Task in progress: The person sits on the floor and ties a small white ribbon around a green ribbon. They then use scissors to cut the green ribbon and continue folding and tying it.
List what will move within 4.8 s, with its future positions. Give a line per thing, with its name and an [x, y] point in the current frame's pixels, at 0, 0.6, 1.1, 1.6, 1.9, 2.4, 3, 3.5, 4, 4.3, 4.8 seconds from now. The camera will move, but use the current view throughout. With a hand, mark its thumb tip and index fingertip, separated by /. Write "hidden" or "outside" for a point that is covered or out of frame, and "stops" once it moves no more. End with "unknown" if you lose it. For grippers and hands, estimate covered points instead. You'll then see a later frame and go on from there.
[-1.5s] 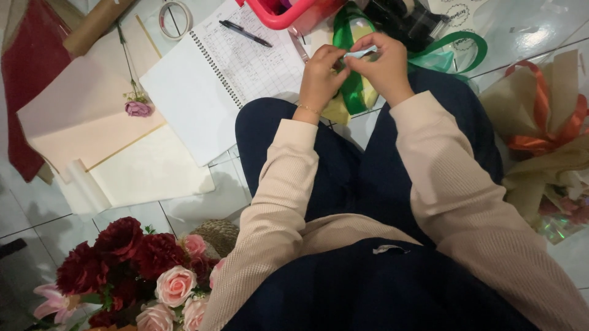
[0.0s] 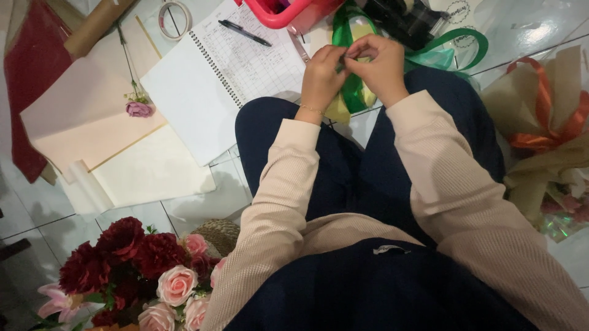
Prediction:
small light blue ribbon: [350, 57] [356, 57] [355, 56] [347, 51] [350, 53] [346, 54] [355, 45] [350, 49] [353, 52] [349, 56] [347, 52]
left hand: [346, 66]/[346, 51] [352, 68]/[354, 50] [352, 69]/[356, 49] [352, 59]/[347, 43] [352, 62]/[349, 45] [346, 64]/[346, 47] [349, 58]/[349, 42] [344, 54]/[343, 45] stops
right hand: [349, 65]/[349, 53] [350, 62]/[357, 46] [351, 63]/[355, 44] [359, 50]/[354, 44] [360, 51]/[357, 44] [349, 58]/[351, 51] [357, 52]/[360, 46] [351, 59]/[352, 46] [355, 61]/[356, 49] [351, 63]/[352, 52] [356, 57]/[358, 46]

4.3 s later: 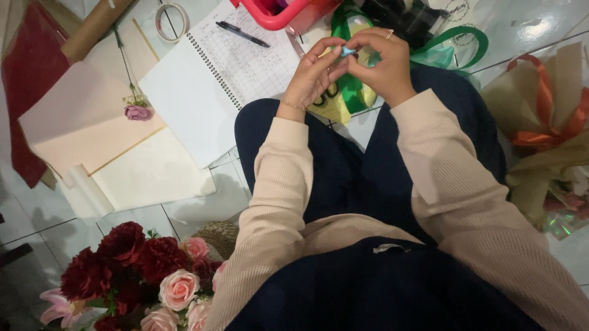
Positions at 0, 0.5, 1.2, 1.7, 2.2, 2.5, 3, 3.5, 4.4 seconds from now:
piece of clear tape: hidden hidden hidden [434, 21] [442, 23] [359, 38] [353, 49] hidden hidden
left hand: [335, 53]/[342, 42] [339, 52]/[340, 43] [342, 60]/[344, 50] [342, 60]/[344, 49] [342, 61]/[343, 50] [347, 65]/[349, 54] [350, 68]/[352, 57] [349, 71]/[348, 59] [349, 72]/[347, 59]
right hand: [348, 60]/[349, 48] [354, 53]/[356, 41] [429, 20]/[427, 19] [443, 26]/[444, 18] [445, 28]/[443, 27] [368, 51]/[365, 31] [358, 53]/[359, 33] [360, 59]/[361, 36] [351, 63]/[354, 46]

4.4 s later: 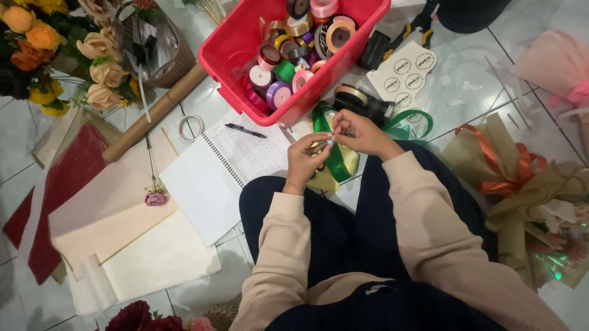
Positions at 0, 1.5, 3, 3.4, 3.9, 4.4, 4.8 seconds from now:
small light blue ribbon: [330, 140] [317, 129] [320, 126] [321, 125] [327, 110] hidden hidden
left hand: [332, 147]/[329, 137] [315, 133]/[309, 125] [326, 135]/[308, 113] [326, 134]/[307, 114] [310, 129]/[299, 115] [321, 144]/[319, 146] [323, 153]/[320, 157]
right hand: [333, 139]/[333, 127] [320, 126]/[315, 134] [337, 113]/[321, 123] [327, 125]/[316, 116] [321, 116]/[325, 106] [331, 155]/[338, 144] [329, 164]/[340, 156]

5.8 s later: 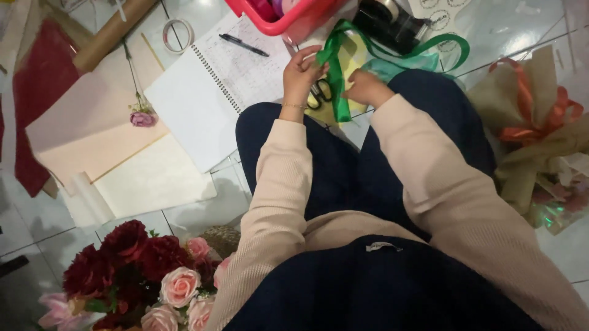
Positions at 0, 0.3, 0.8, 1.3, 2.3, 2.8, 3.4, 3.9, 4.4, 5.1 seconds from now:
green satin ribbon: [331, 50] [339, 45] [346, 48] [347, 50] [354, 46] [349, 45] [349, 35] [341, 45] [248, 76] [234, 78]
black-handled scissors: [317, 90] [317, 90] [317, 90] [317, 90] [317, 90] [317, 90] [317, 90] [321, 99] [368, 81] [312, 85]
left hand: [318, 67]/[318, 49] [321, 64]/[325, 48] [318, 49]/[319, 43] [326, 55]/[324, 45] [333, 59]/[330, 52] [342, 69]/[338, 64] [315, 54]/[309, 48] [319, 52]/[317, 48] [308, 63]/[305, 56] [320, 70]/[318, 68]
right hand: [345, 95]/[353, 82] [341, 73]/[350, 32] [338, 69]/[336, 66] [338, 67]/[339, 46] [351, 57]/[342, 52] [348, 59]/[346, 42] [321, 103]/[319, 96] [324, 98]/[331, 97] [403, 116]/[403, 90] [365, 112]/[366, 92]

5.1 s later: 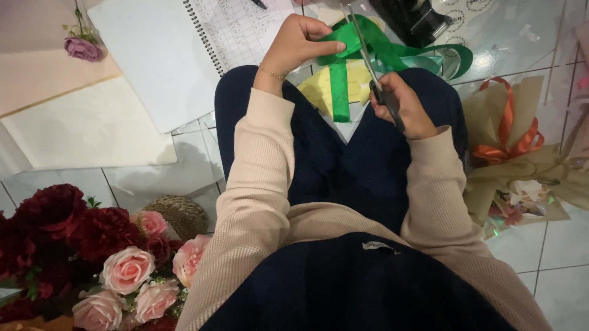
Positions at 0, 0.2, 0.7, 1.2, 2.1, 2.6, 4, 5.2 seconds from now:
green satin ribbon: [350, 41] [349, 42] [347, 40] [343, 40] [339, 39] [339, 40] [351, 41] [366, 42]
black-handled scissors: [372, 75] [371, 77] [370, 78] [371, 80] [371, 81] [375, 82] [372, 76] [318, 99]
left hand: [340, 47]/[337, 43] [340, 47]/[337, 42] [338, 47]/[335, 43] [336, 45]/[334, 42] [333, 45]/[331, 42] [333, 47]/[330, 44] [346, 42]/[346, 44] [350, 45]/[355, 30]
right hand: [373, 114]/[377, 91] [373, 113]/[375, 93] [371, 108]/[375, 91] [371, 107]/[377, 93] [371, 105]/[377, 96] [372, 108]/[378, 99] [371, 101]/[372, 96] [329, 108]/[322, 102]

